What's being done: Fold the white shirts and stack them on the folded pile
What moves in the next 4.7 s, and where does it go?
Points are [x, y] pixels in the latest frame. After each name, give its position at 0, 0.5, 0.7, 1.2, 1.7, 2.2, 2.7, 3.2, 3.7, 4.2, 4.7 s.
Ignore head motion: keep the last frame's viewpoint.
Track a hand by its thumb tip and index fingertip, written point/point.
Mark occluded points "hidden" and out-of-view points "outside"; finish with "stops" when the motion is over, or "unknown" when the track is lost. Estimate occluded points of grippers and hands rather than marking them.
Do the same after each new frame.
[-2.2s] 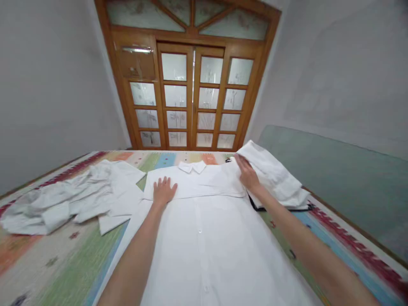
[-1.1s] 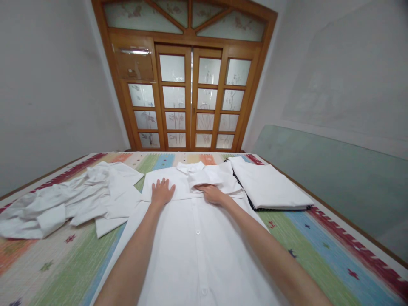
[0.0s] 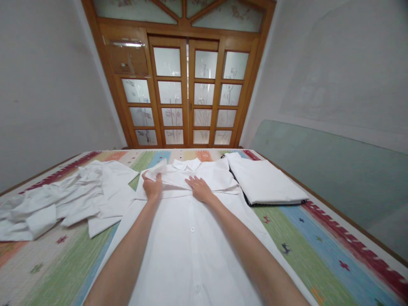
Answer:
left hand: [157, 174]/[149, 171] [144, 182]/[141, 175] [143, 182]/[145, 178] [148, 184]/[152, 179] [176, 190]/[174, 181] [177, 192]/[174, 181] [177, 191]/[173, 181] [177, 191]/[173, 181] stops
right hand: [194, 188]/[185, 180] [194, 186]/[194, 179] [195, 189]/[197, 181] [223, 165]/[217, 162] [225, 161]/[219, 160] [217, 164]/[216, 161] [214, 185]/[219, 178] [224, 181]/[226, 170] [228, 179]/[231, 173] [228, 173]/[233, 165] [229, 172]/[229, 163]

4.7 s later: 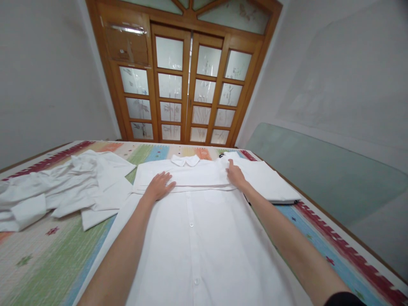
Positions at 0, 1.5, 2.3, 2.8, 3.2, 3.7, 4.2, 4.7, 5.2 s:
white collared button-up shirt: [192, 218] [190, 221] [190, 222] [188, 224] [188, 224] [181, 225] stops
left hand: [174, 183]/[172, 177] [161, 178]/[154, 173] [160, 177]/[153, 171] unknown
right hand: [228, 170]/[229, 161] [211, 170]/[218, 165] [208, 168]/[215, 164] [208, 168]/[214, 164] [206, 168]/[210, 164] [202, 167]/[205, 165] [212, 163]/[212, 164] [214, 163]/[214, 161] [206, 166]/[211, 163]

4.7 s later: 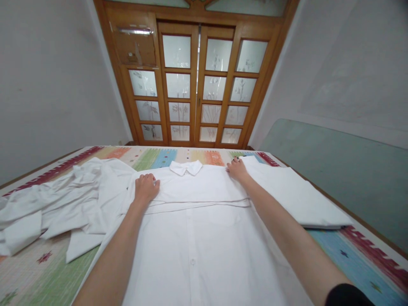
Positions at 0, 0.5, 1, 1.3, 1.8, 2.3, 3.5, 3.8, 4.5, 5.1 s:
left hand: [157, 181]/[155, 181] [155, 177]/[156, 179] [151, 180]/[152, 181] [151, 181]/[149, 181] [146, 178]/[141, 180] [143, 180]/[142, 181] [164, 184]/[155, 176] [161, 181]/[148, 176] [150, 179]/[136, 175] [148, 181]/[136, 177]
right hand: [228, 169]/[228, 167] [218, 174]/[223, 169] [221, 175]/[229, 171] stops

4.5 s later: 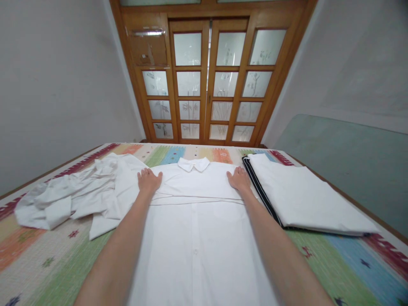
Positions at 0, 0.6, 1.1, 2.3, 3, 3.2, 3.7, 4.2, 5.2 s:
left hand: [159, 173]/[147, 170] [158, 175]/[147, 172] [160, 174]/[148, 170] [164, 174]/[163, 177] [161, 173]/[161, 174] [160, 172]/[159, 173] [155, 176]/[150, 176] [152, 178]/[150, 177] [150, 180]/[149, 181]
right hand: [229, 172]/[238, 168] [230, 174]/[235, 170] [230, 174]/[236, 169] [225, 176]/[227, 169] stops

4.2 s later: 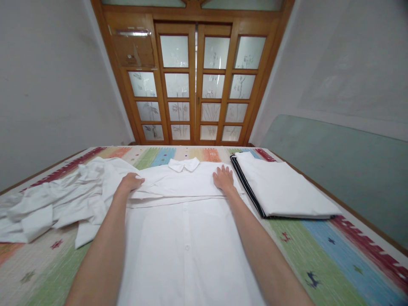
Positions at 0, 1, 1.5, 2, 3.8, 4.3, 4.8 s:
right hand: [215, 174]/[218, 169] [214, 171]/[216, 168] [215, 169]/[220, 169] [217, 169]/[222, 168] [239, 189]/[234, 181] [241, 194]/[231, 187] [217, 178]/[222, 174]

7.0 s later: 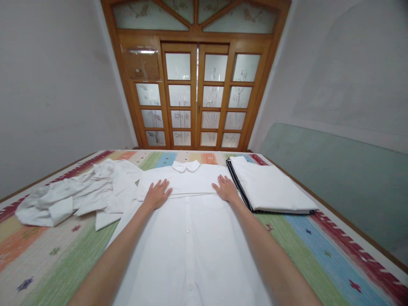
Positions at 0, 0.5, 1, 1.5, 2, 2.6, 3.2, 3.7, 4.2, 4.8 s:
white collared button-up shirt: [188, 224] [188, 224] [188, 224] [188, 224] [188, 224] [189, 229] [192, 232] [191, 231] [191, 234] [190, 221]
left hand: [170, 190]/[170, 183] [169, 200]/[168, 190] [154, 242]/[157, 220] [115, 291]/[117, 256] [112, 256]/[107, 239] [113, 242]/[121, 231] [106, 244]/[113, 228] [116, 242]/[119, 235] [107, 256]/[108, 243] [124, 214]/[120, 214]
right hand: [213, 184]/[218, 177] [215, 198]/[213, 188] [240, 285]/[224, 261] outside/[249, 288] [265, 244]/[263, 229] [253, 229]/[246, 219] [263, 226]/[255, 220] [260, 223]/[255, 219] [266, 234]/[263, 231] [254, 201]/[254, 202]

